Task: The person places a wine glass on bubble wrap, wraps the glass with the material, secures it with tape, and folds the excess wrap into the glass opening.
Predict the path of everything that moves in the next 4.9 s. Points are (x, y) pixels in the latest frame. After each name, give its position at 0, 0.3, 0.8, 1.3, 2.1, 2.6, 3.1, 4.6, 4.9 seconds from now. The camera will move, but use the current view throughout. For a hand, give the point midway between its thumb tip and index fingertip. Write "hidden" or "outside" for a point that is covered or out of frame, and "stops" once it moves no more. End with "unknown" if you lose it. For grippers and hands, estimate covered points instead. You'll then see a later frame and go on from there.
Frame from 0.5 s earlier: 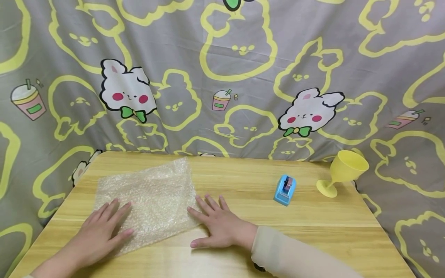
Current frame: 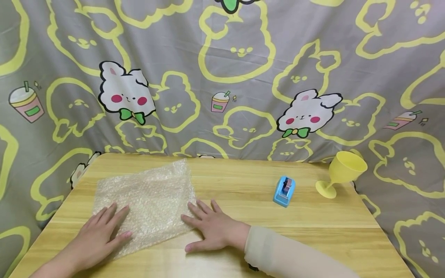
clear bubble wrap sheet: (145, 206) (147, 206) (149, 207) (153, 208) (159, 208) (164, 208) (169, 208) (194, 206) (199, 206)
left hand: (128, 222) (129, 223) (130, 226) (134, 227) (142, 227) (147, 225) (150, 225) (175, 221) unknown

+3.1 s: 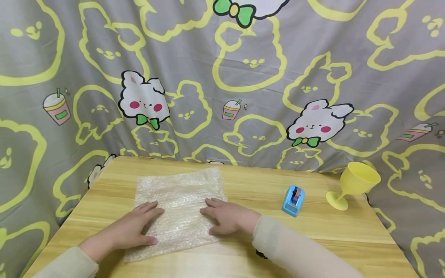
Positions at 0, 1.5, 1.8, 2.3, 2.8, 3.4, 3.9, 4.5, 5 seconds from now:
clear bubble wrap sheet: (179, 210) (204, 209) (209, 209) (217, 210) (225, 210) (232, 212) (235, 212) (240, 213) (242, 214)
left hand: (160, 226) (184, 224) unknown
right hand: (204, 222) (230, 225) (233, 226) unknown

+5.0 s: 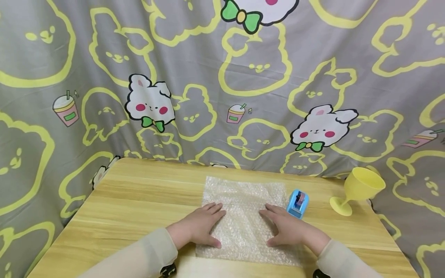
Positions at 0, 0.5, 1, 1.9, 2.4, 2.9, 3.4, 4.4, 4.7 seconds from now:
left hand: (224, 230) (219, 230) (213, 228) (210, 229) stops
right hand: (263, 228) (264, 229) (264, 228) (270, 231) (272, 234) (281, 224) (312, 195) (364, 180) (371, 181)

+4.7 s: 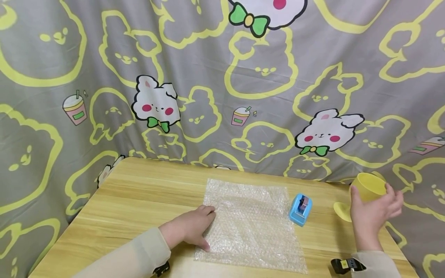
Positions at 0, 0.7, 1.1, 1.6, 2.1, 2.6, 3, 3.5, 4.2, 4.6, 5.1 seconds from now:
yellow plastic wine glass: (366, 192) (366, 192) (365, 194) (365, 194) (366, 195) (368, 194) (369, 193) (370, 190) (355, 188) (351, 186) (342, 183)
right hand: (376, 186) (376, 190) (367, 193) (359, 194) (354, 200) (357, 205) (360, 204) (356, 203) (341, 201) (336, 198) (327, 195)

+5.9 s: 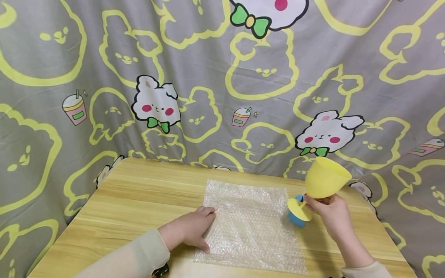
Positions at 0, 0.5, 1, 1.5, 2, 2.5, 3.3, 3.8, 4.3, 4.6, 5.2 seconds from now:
yellow plastic wine glass: (323, 183) (309, 183) (294, 184) (276, 189) (257, 196) (246, 199) (231, 201) (227, 201) (224, 203) stops
right hand: (309, 195) (295, 195) (281, 199) (266, 204) (249, 211) (238, 216) (224, 218) (221, 221) (219, 223) stops

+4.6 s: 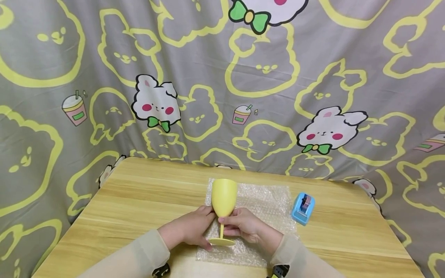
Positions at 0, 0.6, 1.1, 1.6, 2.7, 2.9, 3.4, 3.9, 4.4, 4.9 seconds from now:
left hand: (216, 233) (215, 233) (215, 233) (216, 232) (216, 233) (215, 232) (213, 220) (206, 202) (203, 199) (207, 200)
right hand: (219, 223) (219, 223) (220, 224) (225, 214) (228, 204) stops

